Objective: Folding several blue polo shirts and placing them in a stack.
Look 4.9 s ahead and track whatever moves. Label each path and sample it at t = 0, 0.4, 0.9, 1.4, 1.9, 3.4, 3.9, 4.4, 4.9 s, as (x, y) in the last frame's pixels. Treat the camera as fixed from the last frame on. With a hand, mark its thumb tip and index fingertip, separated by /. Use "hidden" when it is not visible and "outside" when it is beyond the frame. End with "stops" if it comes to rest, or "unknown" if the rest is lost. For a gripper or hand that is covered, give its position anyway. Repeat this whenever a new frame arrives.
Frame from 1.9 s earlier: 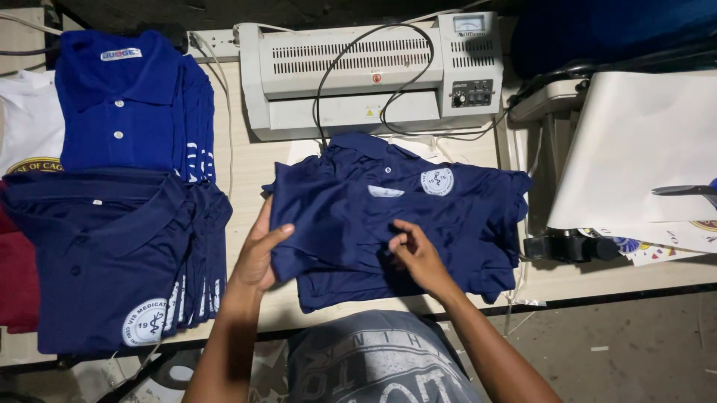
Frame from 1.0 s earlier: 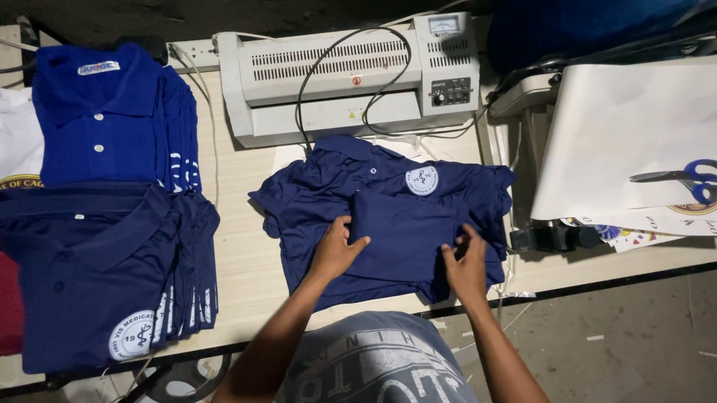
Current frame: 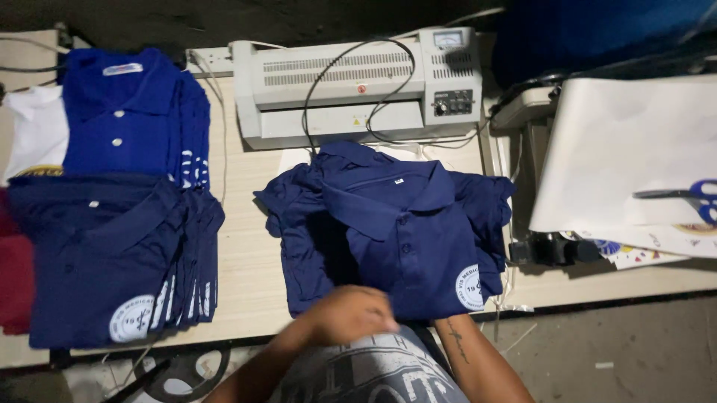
navy polo shirt with round white logo: (409, 241) (355, 246) (116, 295) (96, 258) (56, 275) (62, 267) stops
navy polo shirt with round white logo: (319, 229) (319, 229) (319, 229) (319, 229) (319, 229) (319, 229) (319, 229) (386, 228) (415, 198)
left hand: (392, 332)/(394, 321) (318, 270)/(308, 235) (78, 292)/(64, 242) (64, 245)/(35, 218) (34, 271)/(3, 250) (117, 291)/(87, 270) (294, 215)/(285, 213) (398, 260)/(391, 227) (133, 216)/(145, 192)
right hand: (409, 263)/(411, 242) (365, 256)/(365, 237) (189, 280)/(192, 244) (145, 260)/(155, 233) (132, 259)/(138, 207) (181, 296)/(165, 266) (348, 296)/(346, 286) (403, 239)/(398, 209) (687, 141)/(693, 116)

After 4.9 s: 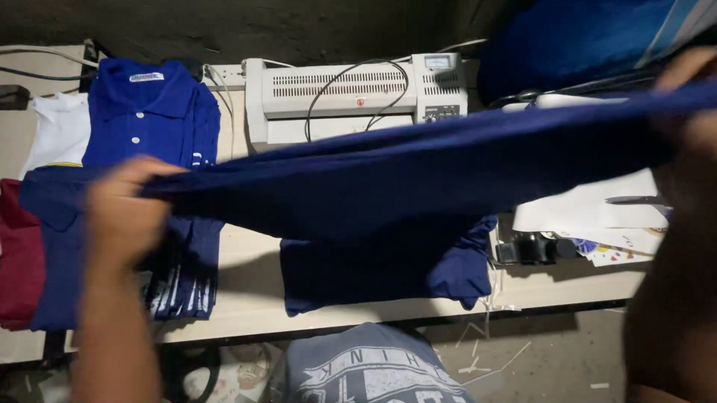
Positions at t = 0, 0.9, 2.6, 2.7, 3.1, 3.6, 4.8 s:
navy polo shirt with round white logo: (409, 174) (331, 241) (366, 76) (364, 95) (356, 195) (355, 209) (361, 228)
left hand: (165, 196)/(178, 175) (221, 183)/(221, 191) (40, 71)/(69, 51) (71, 114)/(79, 100) (212, 198)/(209, 173) (201, 235)/(203, 224) (391, 202)/(384, 195)
right hand: (603, 119)/(608, 104) (446, 210)/(454, 209) unknown

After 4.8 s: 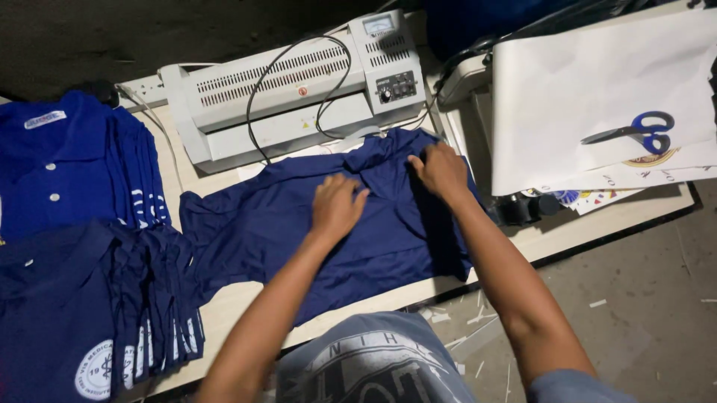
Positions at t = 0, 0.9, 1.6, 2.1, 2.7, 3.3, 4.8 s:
navy polo shirt with round white logo: (342, 224) (334, 206) (323, 215) (320, 225) (322, 223) (319, 234) (332, 228)
left hand: (366, 193)/(357, 187) (247, 188)/(245, 182) (192, 201)/(193, 201) (200, 224)/(199, 212) (184, 208)/(187, 209) (189, 248)/(190, 247) (217, 255)/(200, 258)
right hand: (411, 159)/(428, 159) (420, 150)/(418, 146) (412, 139)/(416, 137) (415, 135)/(419, 141) (419, 134)/(418, 137) (457, 209)/(452, 204) (315, 251)/(304, 225)

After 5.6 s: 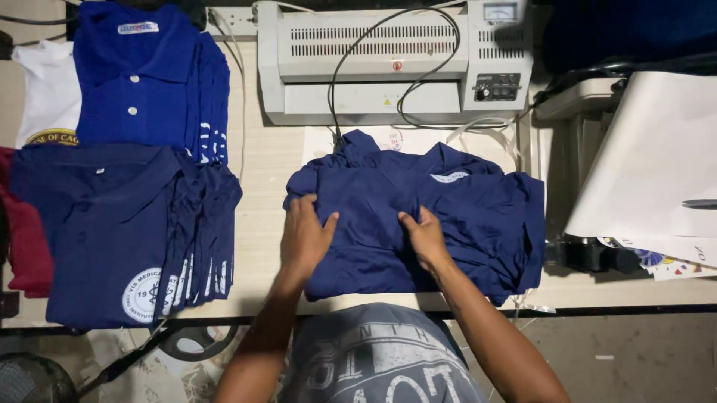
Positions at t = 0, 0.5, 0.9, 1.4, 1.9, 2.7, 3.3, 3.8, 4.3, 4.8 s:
navy polo shirt with round white logo: (409, 213) (413, 211) (407, 214) (414, 208) (427, 215) (423, 236) (373, 246) (142, 273) (90, 224) (58, 238)
left hand: (339, 215)/(316, 198) (339, 215)/(324, 212) (321, 204)/(318, 183) (435, 234)/(434, 195) (388, 217)/(365, 194) (463, 322)/(484, 286) (331, 279)/(328, 242) (81, 297)/(89, 248) (44, 238)/(20, 205) (88, 255)/(25, 226)
right hand: (400, 214)/(398, 203) (423, 226)/(435, 207) (428, 234)/(428, 215) (474, 217)/(435, 212) (478, 222)/(483, 209) (455, 238)/(434, 235) (427, 220)/(394, 223) (185, 263)/(187, 215) (131, 241)/(139, 211) (44, 227)/(4, 186)

